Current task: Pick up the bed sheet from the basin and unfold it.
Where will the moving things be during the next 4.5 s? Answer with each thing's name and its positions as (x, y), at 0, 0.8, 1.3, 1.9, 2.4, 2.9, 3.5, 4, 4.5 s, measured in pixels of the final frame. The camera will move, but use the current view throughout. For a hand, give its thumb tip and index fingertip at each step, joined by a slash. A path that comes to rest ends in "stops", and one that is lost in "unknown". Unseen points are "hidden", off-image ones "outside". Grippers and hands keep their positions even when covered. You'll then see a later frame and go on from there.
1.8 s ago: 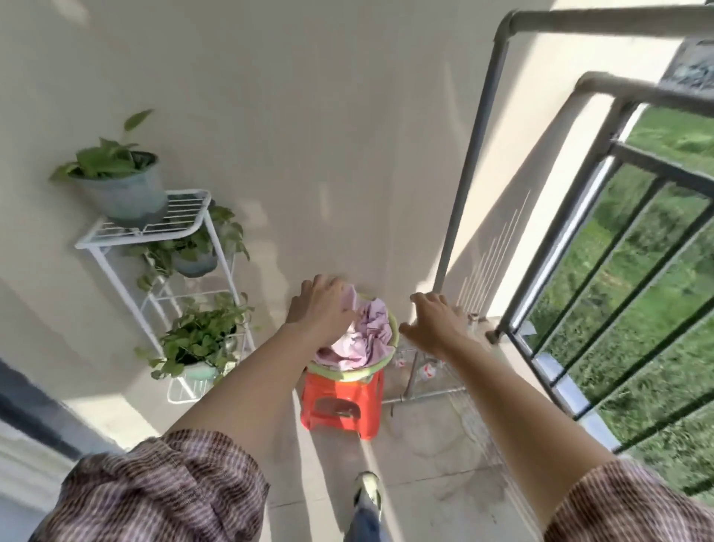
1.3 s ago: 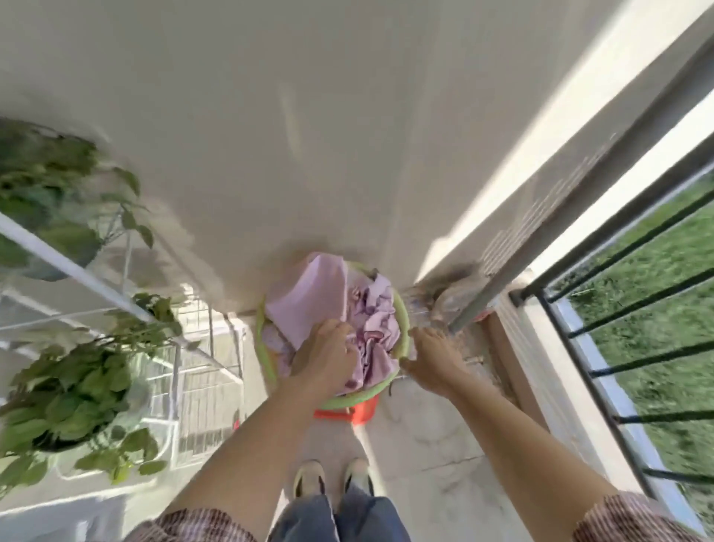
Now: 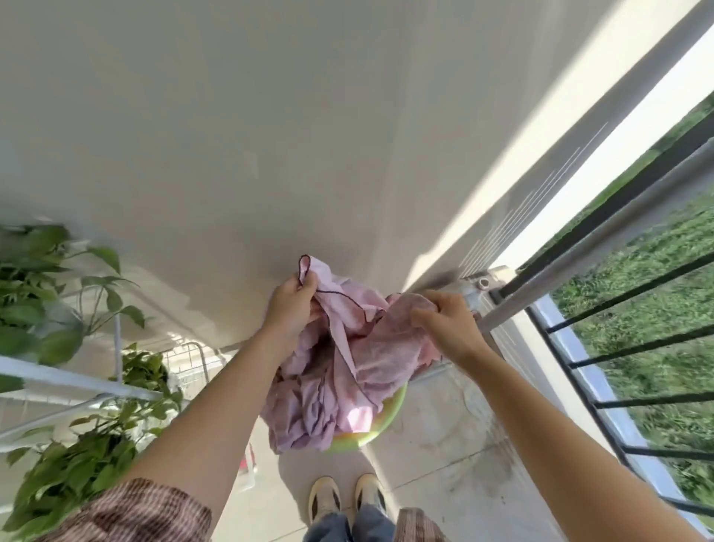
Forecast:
pink floral bed sheet: (340, 363) (305, 339) (330, 287) (325, 315) (323, 304) (303, 293) (316, 287) (334, 284) (317, 243)
left hand: (317, 271)/(326, 285) (239, 64)/(261, 77) (153, 102)/(163, 144) (318, 122)/(351, 146) (314, 106)/(329, 106) (215, 111)/(190, 55) (259, 20)/(264, 9) outside outside
right hand: (410, 315)/(415, 320) (334, 318)/(339, 258) outside (400, 84)/(333, 27) (382, 296)/(365, 253) (451, 99)/(418, 64) (360, 307)/(368, 302) outside (357, 248)/(352, 101)

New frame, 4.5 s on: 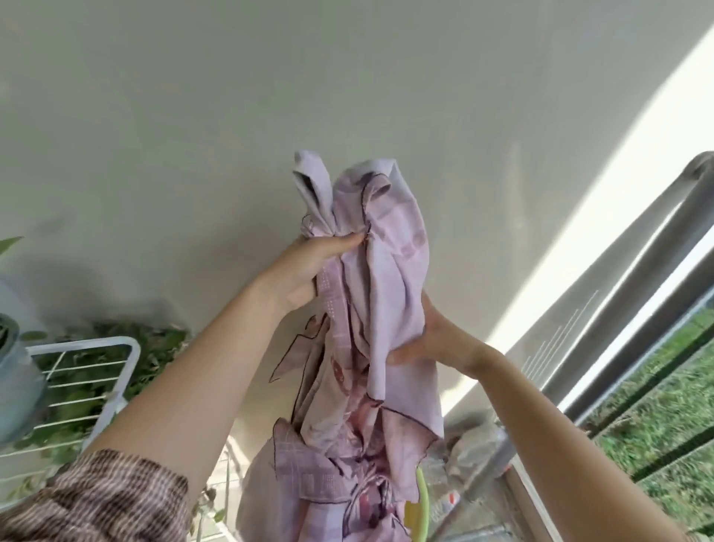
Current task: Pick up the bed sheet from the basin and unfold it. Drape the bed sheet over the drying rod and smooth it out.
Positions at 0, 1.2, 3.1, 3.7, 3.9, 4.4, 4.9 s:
pink floral bed sheet: (355, 363) (396, 308) hidden hidden hidden hidden hidden
left hand: (368, 237)/(379, 227) (401, 159)/(405, 158) unknown
right hand: (381, 364)/(385, 285) (404, 253)/(391, 264) unknown

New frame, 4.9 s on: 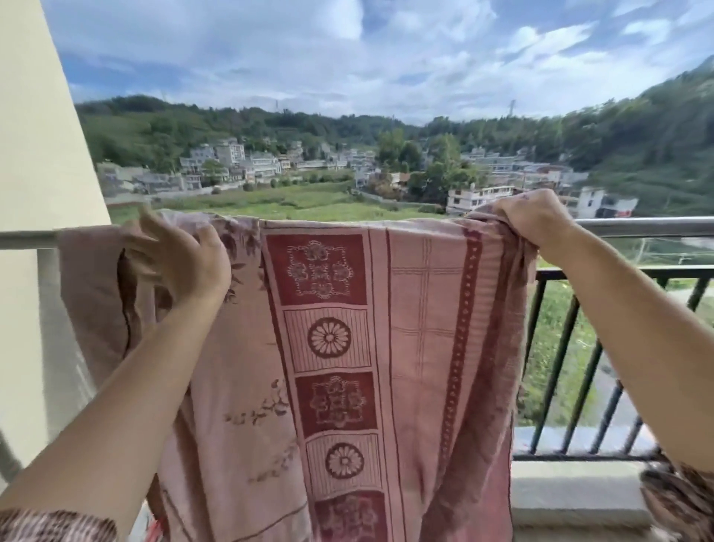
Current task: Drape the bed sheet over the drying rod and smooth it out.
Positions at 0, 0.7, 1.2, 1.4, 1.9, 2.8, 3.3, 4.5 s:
pink floral bed sheet: (324, 369) (418, 391) (425, 379) (459, 354) (637, 359) (700, 391) (561, 361) (505, 374)
left hand: (197, 226)/(142, 213) (525, 277)/(528, 282) (545, 248)/(534, 242) (584, 255)/(588, 273) outside/(693, 285) (663, 339)/(666, 324) (413, 304)/(396, 292) (342, 346)/(352, 368)
right hand: (492, 204)/(487, 221) (571, 295)/(556, 289) (531, 281)/(522, 283) (564, 237)/(570, 238) (684, 200)/(668, 219) outside (528, 255)/(505, 243) (500, 228)/(483, 226)

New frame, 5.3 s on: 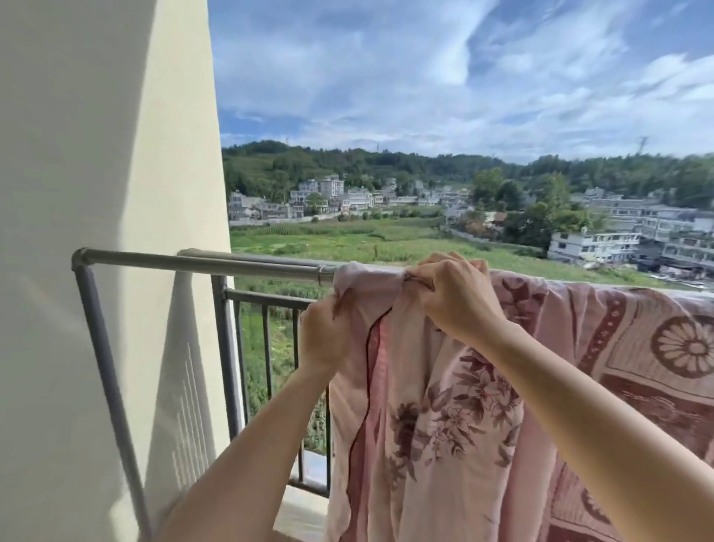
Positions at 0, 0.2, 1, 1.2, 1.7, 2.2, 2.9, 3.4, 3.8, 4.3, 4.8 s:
pink floral bed sheet: (491, 413) (458, 416) (373, 409) (367, 421) (378, 434) (386, 422) (339, 444) (283, 399) (198, 367) (182, 357) (173, 369)
left hand: (350, 289)/(351, 321) (319, 233)/(314, 267) (127, 256)/(137, 263) (198, 252)/(178, 267) (181, 255)/(185, 272) (178, 276)/(176, 284) (123, 311)/(118, 320) (169, 310)/(147, 280) (126, 243)/(137, 248) (93, 239)/(105, 246) (67, 251)/(77, 268)
right hand: (413, 278)/(405, 273) (423, 252)/(435, 285) (491, 256)/(497, 288) (377, 277)/(390, 269) (428, 277)/(432, 274) (395, 292)/(394, 269) (378, 291)/(368, 270) (181, 255)/(179, 245) (145, 251)/(152, 249) (152, 239)/(156, 244) (83, 244)/(111, 250)

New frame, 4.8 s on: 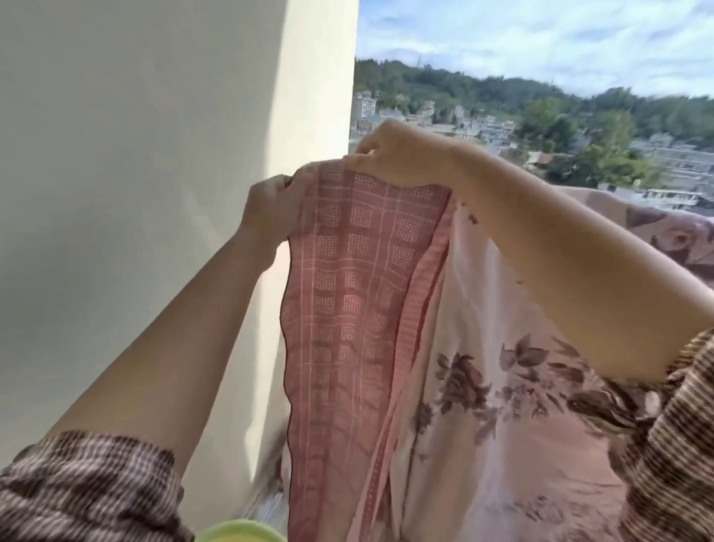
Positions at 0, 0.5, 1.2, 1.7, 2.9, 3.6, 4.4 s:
pink floral bed sheet: (480, 363) (520, 385) (569, 351) (634, 380) outside outside outside
left hand: (311, 166)/(315, 195) (301, 125)/(303, 154) (367, 111)/(371, 112) (437, 151)/(421, 198) outside/(670, 195) outside unknown
right hand: (344, 157)/(358, 169) (490, 184)/(509, 198) (588, 205)/(590, 207) outside outside unknown

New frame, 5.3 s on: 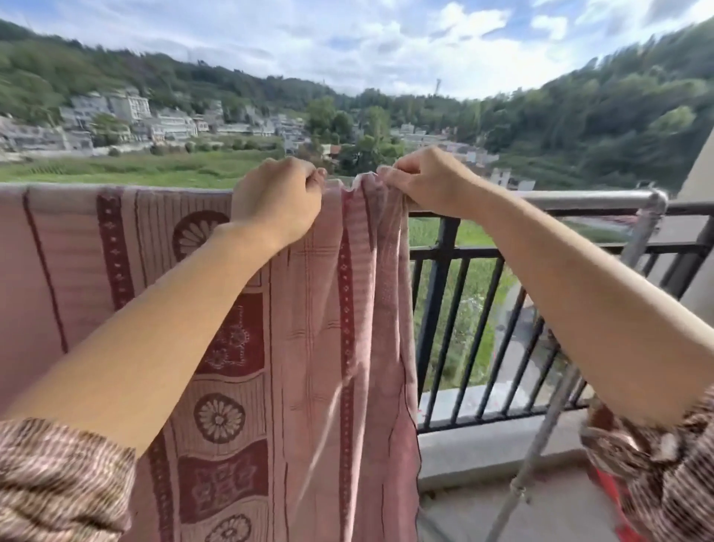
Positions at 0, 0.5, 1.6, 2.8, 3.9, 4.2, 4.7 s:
pink floral bed sheet: (201, 363) (286, 362) (425, 356) (641, 335) (635, 289) (655, 315) (688, 311)
left hand: (319, 164)/(313, 185) (383, 201)/(373, 187) (469, 226)/(466, 194) (617, 205)/(612, 216) (655, 178)/(642, 182) (648, 223)/(648, 211) (670, 259)/(689, 252)
right hand: (379, 172)/(406, 198) (453, 239)/(448, 244) (459, 200)/(473, 203) (649, 178)/(643, 173) (549, 208)/(557, 213) (575, 244)/(577, 249) (606, 192)/(609, 205)

